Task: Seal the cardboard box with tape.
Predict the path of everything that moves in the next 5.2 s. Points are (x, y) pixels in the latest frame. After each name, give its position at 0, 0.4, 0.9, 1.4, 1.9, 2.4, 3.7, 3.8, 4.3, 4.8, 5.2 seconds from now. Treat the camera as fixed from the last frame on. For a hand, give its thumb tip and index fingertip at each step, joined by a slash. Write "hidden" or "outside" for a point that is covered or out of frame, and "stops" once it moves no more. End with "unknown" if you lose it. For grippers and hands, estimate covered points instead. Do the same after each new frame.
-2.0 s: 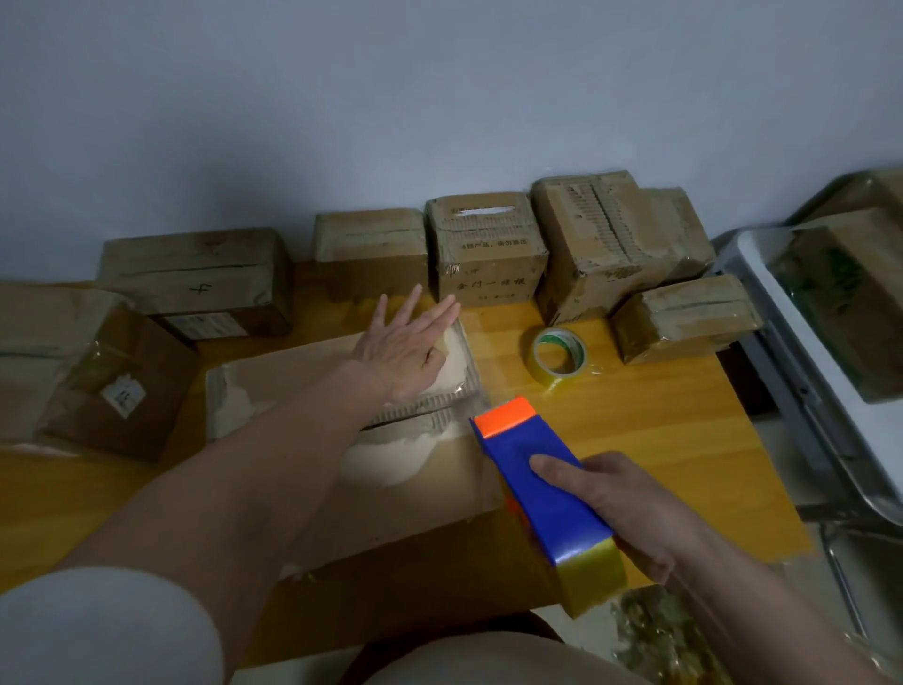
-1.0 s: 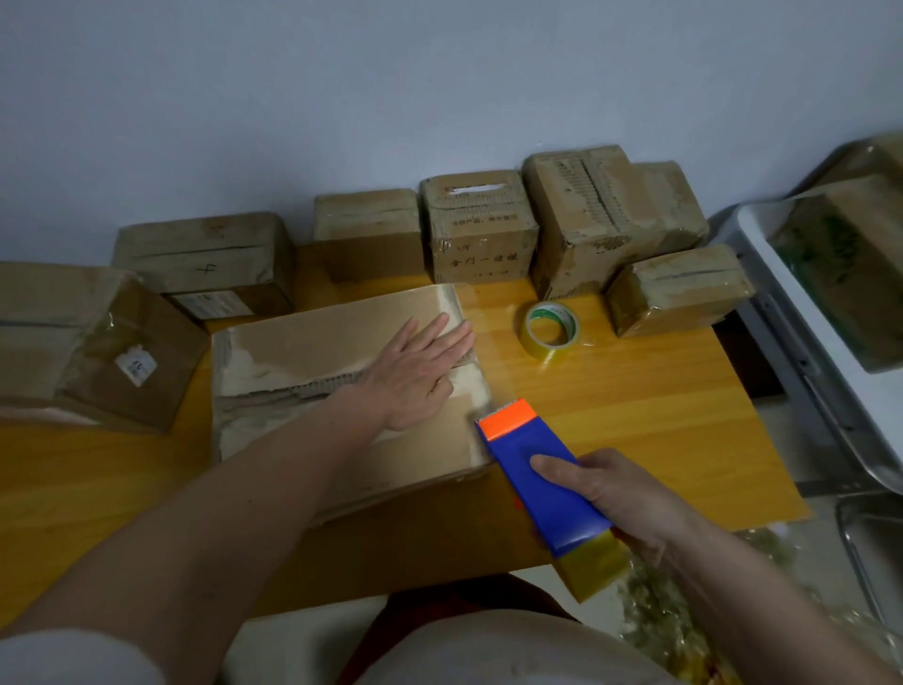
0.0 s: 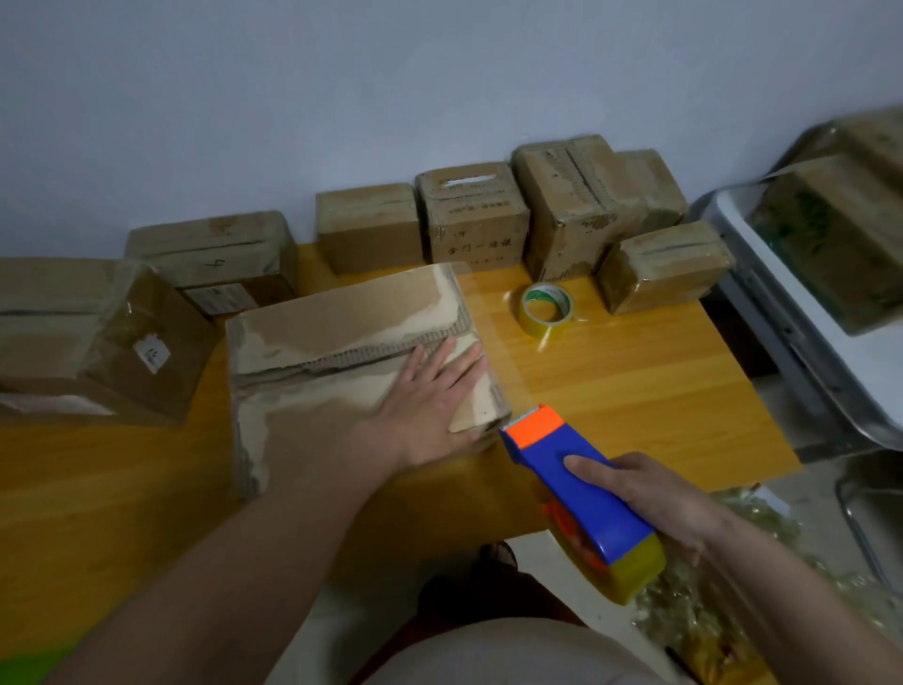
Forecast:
blue and orange tape dispenser: (581, 499) (573, 508) (595, 536) (568, 510) (627, 447) (591, 431) stops
left hand: (484, 428)/(486, 351) (484, 426)/(506, 370) (491, 394)/(508, 359) (504, 405)/(508, 358) (496, 399)/(486, 345) (468, 426)/(476, 370) (468, 428)/(479, 374) (468, 428)/(479, 373) (468, 429)/(456, 358) (465, 406)/(456, 350) (467, 402)/(456, 349)
right hand: (560, 458)/(568, 502) (558, 471)/(556, 510) (579, 503)/(573, 537) (537, 475)/(559, 488) (615, 441)/(632, 474) (561, 434)/(602, 433) (504, 428)/(509, 398) (501, 421)/(498, 399) (491, 386)/(489, 361) (473, 347)/(473, 332) (454, 315)/(455, 314)

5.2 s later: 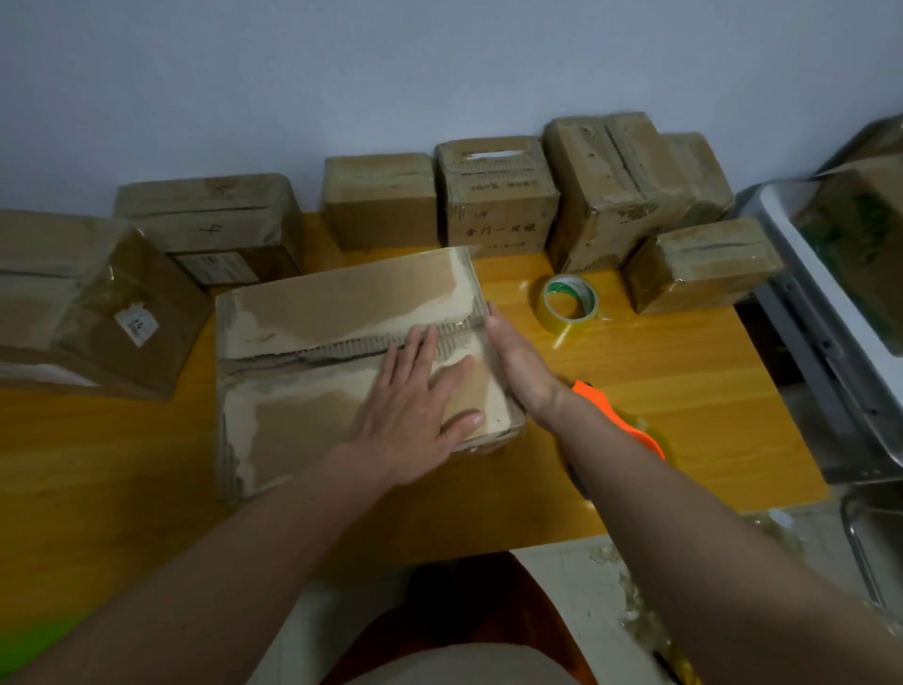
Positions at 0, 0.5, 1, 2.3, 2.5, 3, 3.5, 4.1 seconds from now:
left hand: (481, 409)/(471, 347) (481, 373)/(448, 317) (481, 371)/(447, 319) (482, 376)/(450, 314) (482, 375)/(454, 314) (409, 454)/(403, 384) (229, 439)/(231, 414) (201, 290)/(243, 302)
right hand: (473, 310)/(472, 306) (465, 289)/(467, 281) (478, 247)/(462, 238) (486, 338)/(487, 310) (510, 396)/(504, 369) (414, 385)/(427, 349) (408, 387)/(422, 350) (403, 382)/(415, 349)

